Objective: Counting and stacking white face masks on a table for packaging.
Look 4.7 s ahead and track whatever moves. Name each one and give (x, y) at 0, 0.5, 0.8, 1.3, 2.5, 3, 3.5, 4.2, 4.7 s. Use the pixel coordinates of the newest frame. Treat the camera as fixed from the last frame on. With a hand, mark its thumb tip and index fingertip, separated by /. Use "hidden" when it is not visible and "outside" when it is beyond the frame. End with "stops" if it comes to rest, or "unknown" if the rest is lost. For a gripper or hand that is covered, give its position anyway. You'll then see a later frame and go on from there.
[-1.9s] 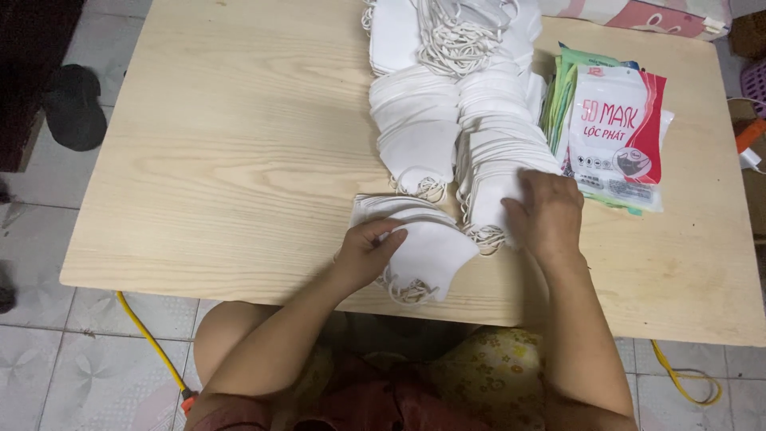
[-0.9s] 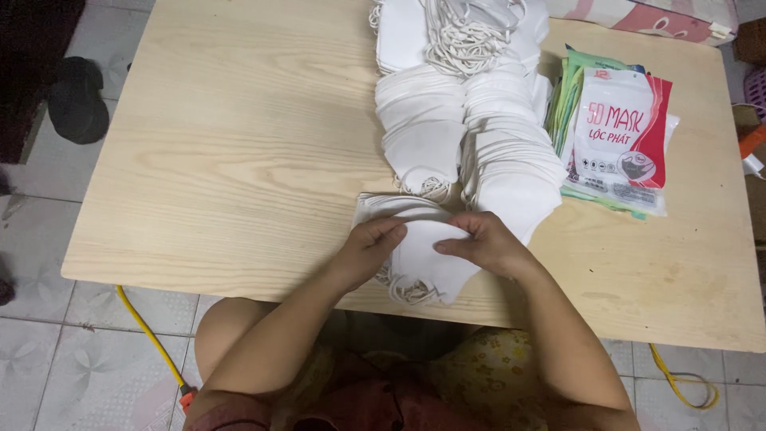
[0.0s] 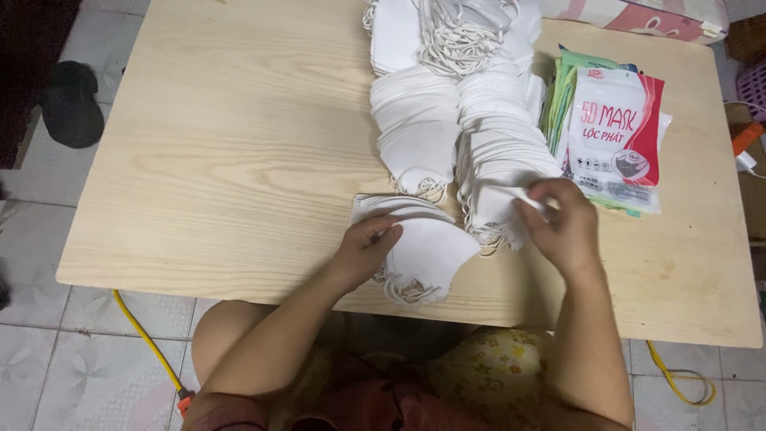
small bunch of white masks: (425, 254) (419, 254) (420, 255) (422, 247) (425, 254) (438, 232) (435, 234) stops
white face mask: (503, 210) (431, 254) (424, 255) (428, 245) hidden hidden hidden hidden hidden
white face mask: hidden (513, 205) (513, 205) (496, 200) (434, 255) (443, 231) (440, 233) hidden hidden
white face mask: hidden hidden hidden hidden (515, 194) (515, 194) (517, 208) (443, 243) (439, 237)
white face mask: hidden hidden hidden hidden hidden hidden hidden (517, 188) (500, 195)
left hand: (399, 225)/(405, 219) (398, 222)/(409, 219) (409, 230)/(413, 224) (398, 226)/(401, 219) (405, 232)/(414, 225) (407, 205)/(413, 197) (406, 210)/(410, 202) (417, 220)/(420, 207) (410, 218)/(410, 205)
right hand: (518, 204)/(529, 198) (437, 251)/(438, 225) (425, 248)/(428, 229) (507, 193)/(524, 173) (435, 242)/(440, 238) (499, 196)/(506, 185) (526, 195)/(542, 194) (452, 225)/(456, 219) (506, 194)/(529, 164)

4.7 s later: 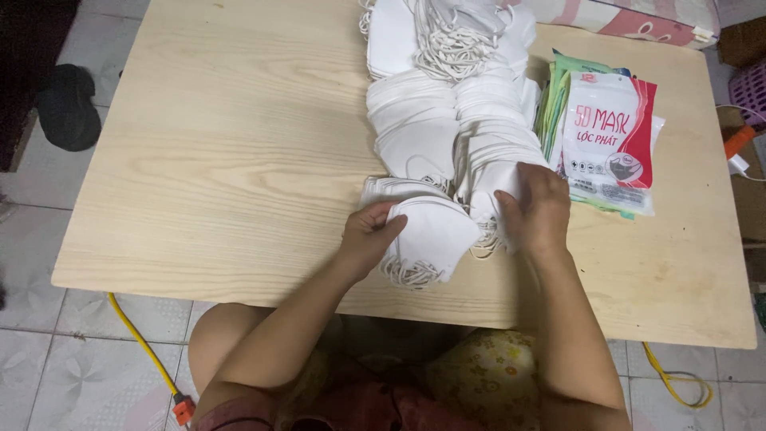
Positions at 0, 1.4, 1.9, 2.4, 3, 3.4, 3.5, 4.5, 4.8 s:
white face mask: (494, 195) (436, 235) (435, 235) hidden hidden hidden hidden hidden hidden
white face mask: hidden (496, 193) (508, 206) (442, 246) (438, 235) (433, 235) (434, 236) hidden hidden
white face mask: hidden hidden hidden (513, 184) (495, 193) (497, 198) (508, 200) (442, 247) (437, 247)
right hand: (501, 194)/(522, 164) (499, 190)/(520, 163) (540, 197)/(553, 193) (456, 225)/(460, 218) (498, 191)/(521, 161) (514, 186)/(530, 180) (528, 184)/(546, 187) (450, 230)/(453, 222) (445, 229)/(448, 221)

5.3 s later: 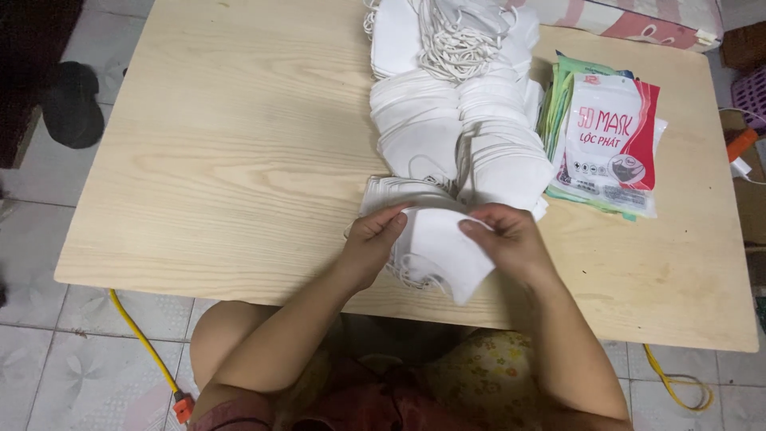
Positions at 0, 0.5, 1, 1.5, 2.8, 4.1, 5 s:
white face mask: (450, 251) (437, 244) (438, 244) (432, 244) hidden hidden hidden
white face mask: (511, 184) (511, 184) (498, 193) (510, 212) (438, 249) hidden hidden
white face mask: hidden hidden hidden hidden (494, 199) (442, 249) (440, 252)
left hand: (400, 216)/(408, 203) (406, 218)/(413, 203) (404, 218)/(411, 203) (405, 220)/(412, 204) (407, 224)/(413, 206) (400, 217)/(410, 206) (409, 229)/(404, 194)
right hand: (464, 229)/(465, 221) (476, 195)/(480, 187) (516, 179)/(532, 173) (553, 194)/(565, 195) (516, 181)/(528, 179) (462, 226)/(463, 216) (454, 223)/(454, 216)

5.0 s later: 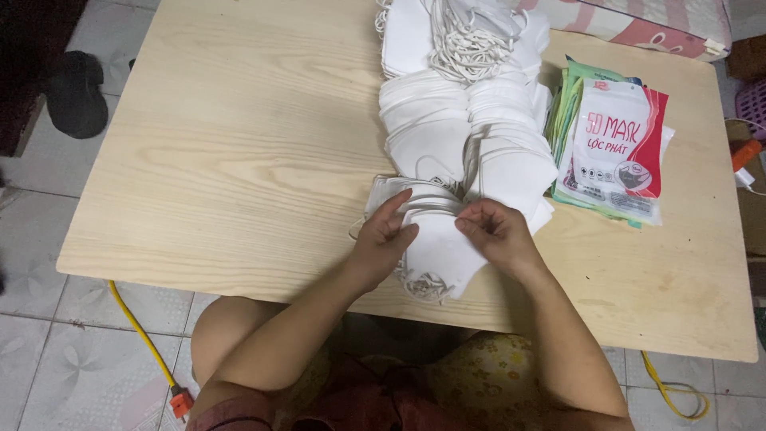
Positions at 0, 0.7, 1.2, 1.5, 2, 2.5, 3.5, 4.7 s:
small bunch of white masks: (440, 251) (441, 245) (428, 243) (441, 249) (424, 245) (440, 250) (424, 238) (444, 243)
white face mask: (515, 180) (503, 189) (486, 241) (448, 248) (480, 250) (445, 249) hidden hidden
white face mask: hidden hidden (500, 173) (500, 173) (500, 173) (500, 173) (479, 240) (452, 244)
left hand: (414, 228)/(410, 193) (415, 228)/(426, 218) (413, 216)/(423, 211) (410, 213)/(422, 222) (404, 210)/(417, 216) (413, 222)/(419, 214) (413, 207)/(421, 210) (411, 208)/(424, 213)
right hand: (459, 224)/(460, 217) (523, 181)/(535, 181) (516, 221)/(526, 203) (465, 227)/(468, 216) (497, 222)/(506, 212) (467, 207)/(475, 200) (502, 218)/(508, 206) (472, 217)/(472, 211)

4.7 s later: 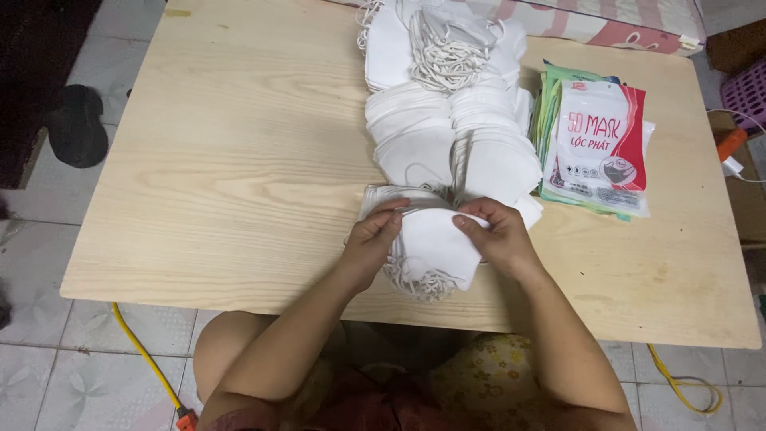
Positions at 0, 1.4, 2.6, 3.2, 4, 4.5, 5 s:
small bunch of white masks: (433, 245) (431, 286) (380, 223) (323, 194) (337, 196) (347, 193) (348, 193)
stack of white masks: (405, 200) (405, 200) (424, 252) (417, 239) (429, 193) (430, 208) (427, 184)
left hand: (398, 213)/(412, 217) (407, 265)/(425, 252) (351, 219)/(356, 218) (280, 182)/(286, 176) (302, 183)/(314, 172) (313, 178)/(322, 169) (315, 177)/(324, 170)
right hand: (459, 218)/(459, 212) (431, 271)/(435, 265) (439, 233)/(443, 202) (409, 258)/(406, 184) (434, 204)/(456, 126) (432, 203)/(442, 164) (421, 173)/(438, 122)

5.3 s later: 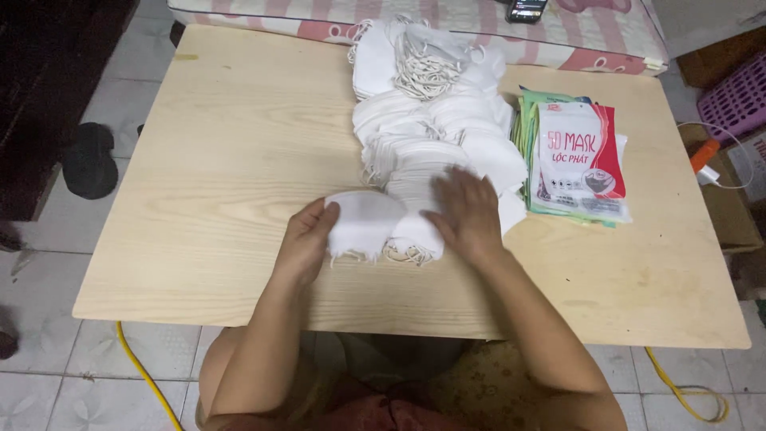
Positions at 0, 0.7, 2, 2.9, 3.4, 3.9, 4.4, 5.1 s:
small bunch of white masks: (363, 221) (364, 239) (343, 226) (355, 234) (402, 266) (402, 262) (402, 259) (394, 261)
stack of white masks: (425, 198) (417, 177) stops
white face mask: hidden (435, 220) (347, 225) (358, 233) hidden hidden hidden hidden
white face mask: hidden hidden (416, 230) (453, 230) (412, 267) (405, 262) (406, 259) (399, 261)
left hand: (336, 204)/(346, 196) (346, 225)/(357, 223) (311, 210)/(324, 200) (327, 218)/(338, 209) (377, 237)/(392, 238) (382, 240)/(394, 239) (377, 234)/(387, 231) (376, 244)/(384, 244)
right hand: (426, 214)/(437, 177) (455, 215)/(462, 210) (424, 231)/(433, 210) (468, 230)/(475, 219) (424, 257)/(423, 247) (414, 249)/(416, 246) (417, 243)/(417, 249) (435, 219)/(447, 205)

